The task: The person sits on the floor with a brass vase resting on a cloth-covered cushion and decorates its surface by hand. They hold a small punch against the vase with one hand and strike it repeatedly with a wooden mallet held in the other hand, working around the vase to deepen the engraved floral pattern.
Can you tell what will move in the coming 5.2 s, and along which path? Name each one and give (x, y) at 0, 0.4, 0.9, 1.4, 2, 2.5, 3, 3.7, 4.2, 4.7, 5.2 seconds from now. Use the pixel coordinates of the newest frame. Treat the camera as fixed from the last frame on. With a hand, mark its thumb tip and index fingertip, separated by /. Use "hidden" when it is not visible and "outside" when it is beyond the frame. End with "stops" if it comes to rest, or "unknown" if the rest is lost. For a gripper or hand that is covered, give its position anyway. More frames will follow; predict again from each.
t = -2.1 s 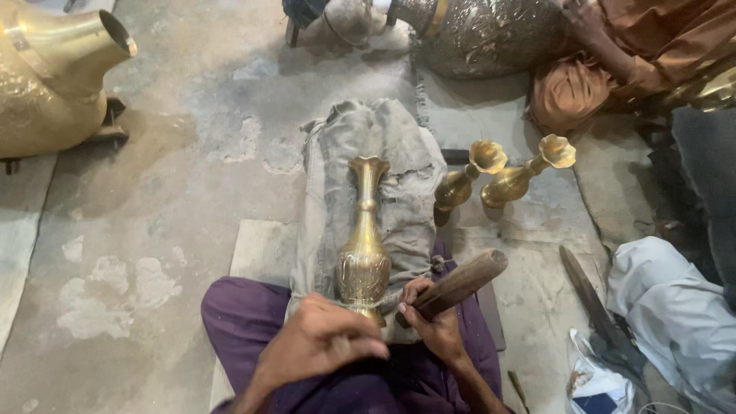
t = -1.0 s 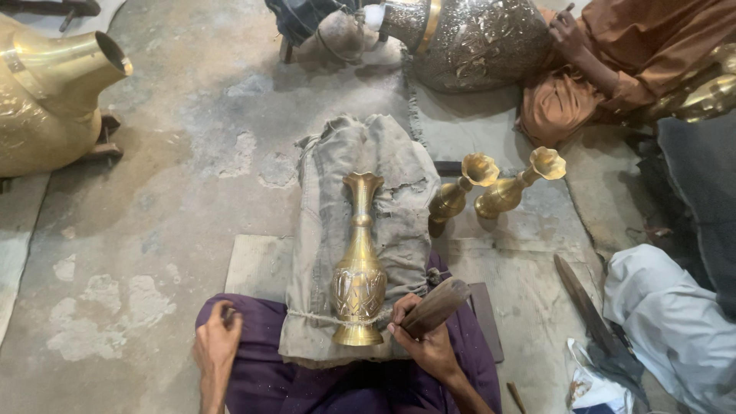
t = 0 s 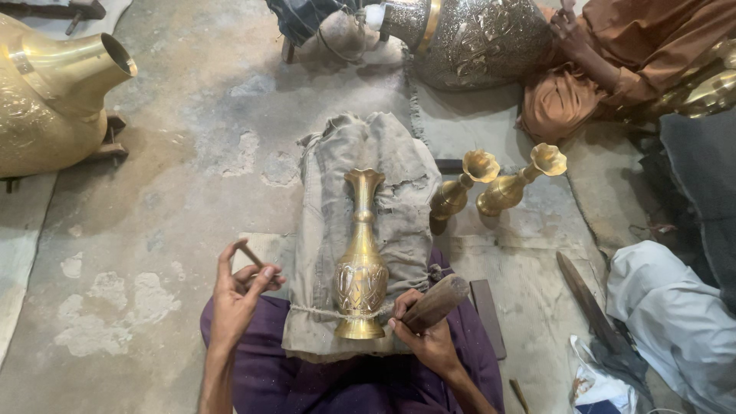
wooden mallet stick: (435, 304) (445, 301) (422, 261) (449, 264) (662, 40) (574, 136) (447, 216) (434, 206) (411, 208) (439, 222) (430, 195)
small metal punch: (255, 260) (289, 250) (328, 246) (332, 249) (321, 248) (341, 244) (358, 252) stops
left hand: (266, 269)/(245, 241) (299, 266)/(283, 232) (336, 263)/(322, 226) (339, 266)/(326, 230) (330, 267)/(314, 231) (348, 259)/(334, 224) (364, 270)/(357, 235) stops
right hand: (390, 323)/(400, 316) (391, 324)/(400, 316) (413, 331)/(419, 312) (410, 308)/(413, 305) (616, 42)/(620, 39) (492, 199)/(502, 177) (445, 266)/(451, 247) (451, 234)/(453, 213) (444, 225)/(435, 203) (465, 233)/(448, 205) (461, 228)/(443, 187)

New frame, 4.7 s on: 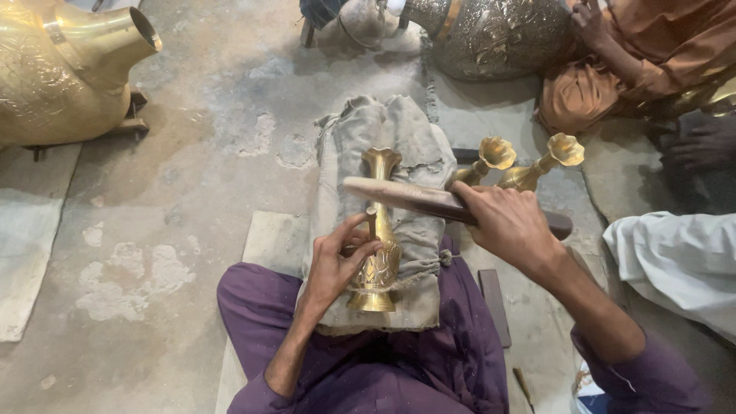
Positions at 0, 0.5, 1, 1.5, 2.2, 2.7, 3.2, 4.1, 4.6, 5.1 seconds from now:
wooden mallet stick: (451, 206) (444, 178) (441, 184) (466, 202) (460, 186) (479, 205) (488, 209) (471, 194) (482, 203) (487, 204)
right hand: (476, 217)/(461, 190) (473, 212)/(458, 170) (481, 206)/(458, 175) (482, 208)/(459, 181) (487, 212)/(468, 169) (501, 208)/(467, 179) (507, 212)/(472, 188) (495, 214)/(474, 178) (505, 211)/(474, 181) (506, 209)/(471, 182)

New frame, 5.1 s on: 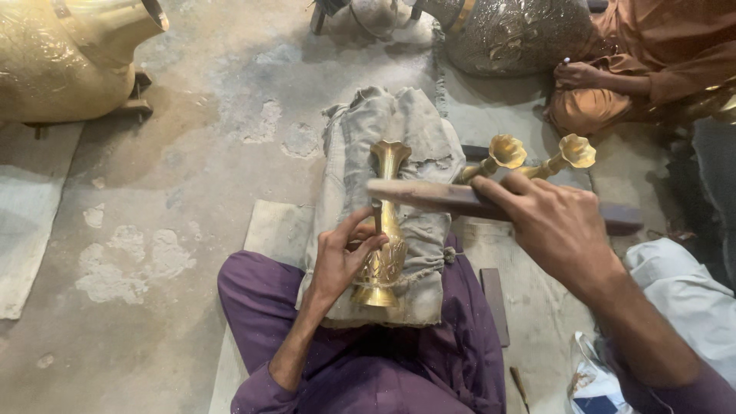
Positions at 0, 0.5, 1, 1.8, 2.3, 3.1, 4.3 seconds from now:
wooden mallet stick: (495, 204) (496, 211) (472, 181) (474, 181) (474, 189) (494, 209) (485, 193)

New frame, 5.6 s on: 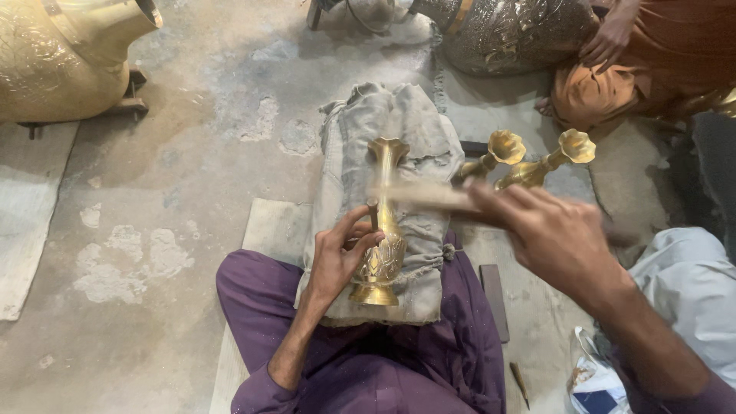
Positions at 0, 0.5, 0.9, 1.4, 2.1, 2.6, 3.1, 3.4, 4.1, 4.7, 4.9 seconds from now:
wooden mallet stick: (495, 210) (485, 210) (485, 177) (479, 185) (496, 196) (494, 200) (478, 186) (483, 212) (672, 263) outside outside
small metal punch: (374, 217) (380, 212) (382, 210) (379, 211) (376, 212) (374, 214) (372, 216) (343, 220) (246, 248) stops
left hand: (382, 238)/(374, 207) (387, 232)/(381, 199) (386, 231)/(381, 199) (385, 233)/(378, 200) (385, 234)/(378, 202) (384, 234)/(376, 202) (380, 236)/(373, 206) (352, 229)/(341, 208) (263, 254)/(239, 243) stops
right hand: (507, 223)/(481, 176) (505, 230)/(477, 185) (508, 219)/(496, 162) (508, 209)/(485, 162) (513, 213)/(485, 172) (517, 214)/(486, 172) (509, 213)/(482, 169) (515, 234)/(498, 195) (599, 274)/(579, 282) outside (710, 202)/(727, 219)

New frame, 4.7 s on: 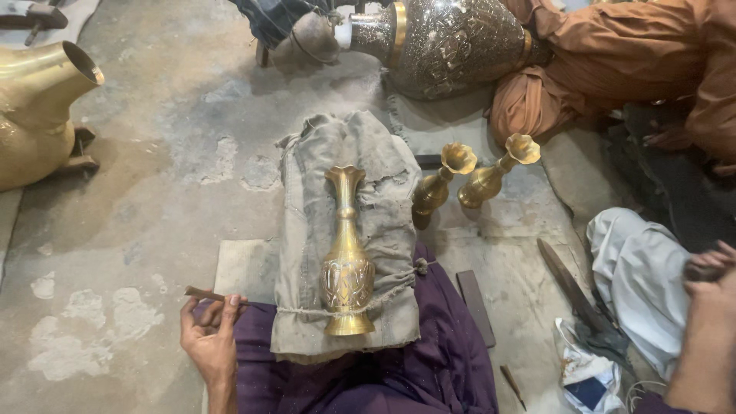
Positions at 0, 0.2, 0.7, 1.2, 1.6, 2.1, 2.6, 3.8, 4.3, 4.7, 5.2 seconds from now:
wooden mallet stick: (707, 271) (687, 189) (660, 198) (629, 246) (509, 225) (424, 191) (414, 184) (445, 200) (451, 205) (445, 197) (454, 215)
small metal punch: (214, 296) (217, 292) (218, 295) (245, 269) (330, 238) (347, 233) (347, 233) (345, 234) (344, 237) stops
left hand: (233, 298)/(206, 289) (235, 297)/(210, 287) (236, 298)/(212, 288) (263, 277)/(242, 262) (341, 256)/(328, 224) (355, 254)/(345, 223) (354, 254)/(346, 224) (353, 255)/(345, 228) stops
right hand: (690, 213)/(709, 235) (652, 182)/(669, 195) (625, 194)/(631, 201) (568, 252)/(576, 254) (474, 271)/(481, 256) (433, 240)/(442, 195) (449, 214)/(419, 171) (454, 211)/(424, 179) (456, 215)/(427, 183) (458, 219)/(430, 180) (462, 217)/(432, 187)

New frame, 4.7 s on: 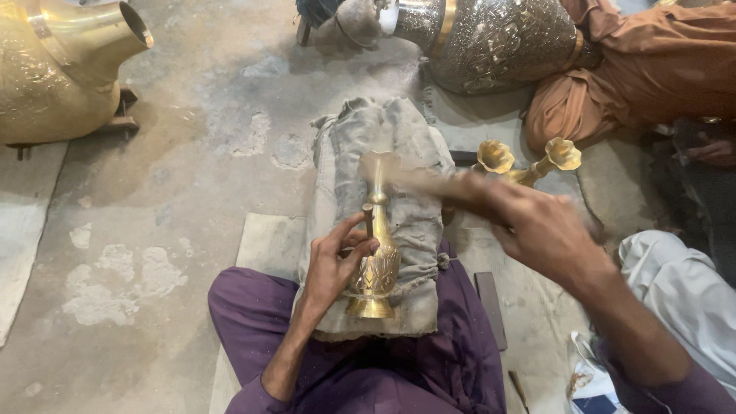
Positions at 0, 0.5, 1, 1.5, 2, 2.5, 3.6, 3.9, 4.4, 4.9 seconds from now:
wooden mallet stick: (477, 195) (484, 214) (492, 221) (482, 177) (478, 176) (476, 178) (486, 202) (479, 194) (488, 208) (493, 226)
right hand: (487, 219)/(465, 176) (491, 218)/(464, 184) (505, 230)/(471, 197) (495, 214)/(479, 168) (492, 211)/(474, 165) (492, 211)/(473, 166) (493, 210)/(466, 170) (488, 212)/(462, 175) (508, 227)/(472, 181) (502, 230)/(467, 204)

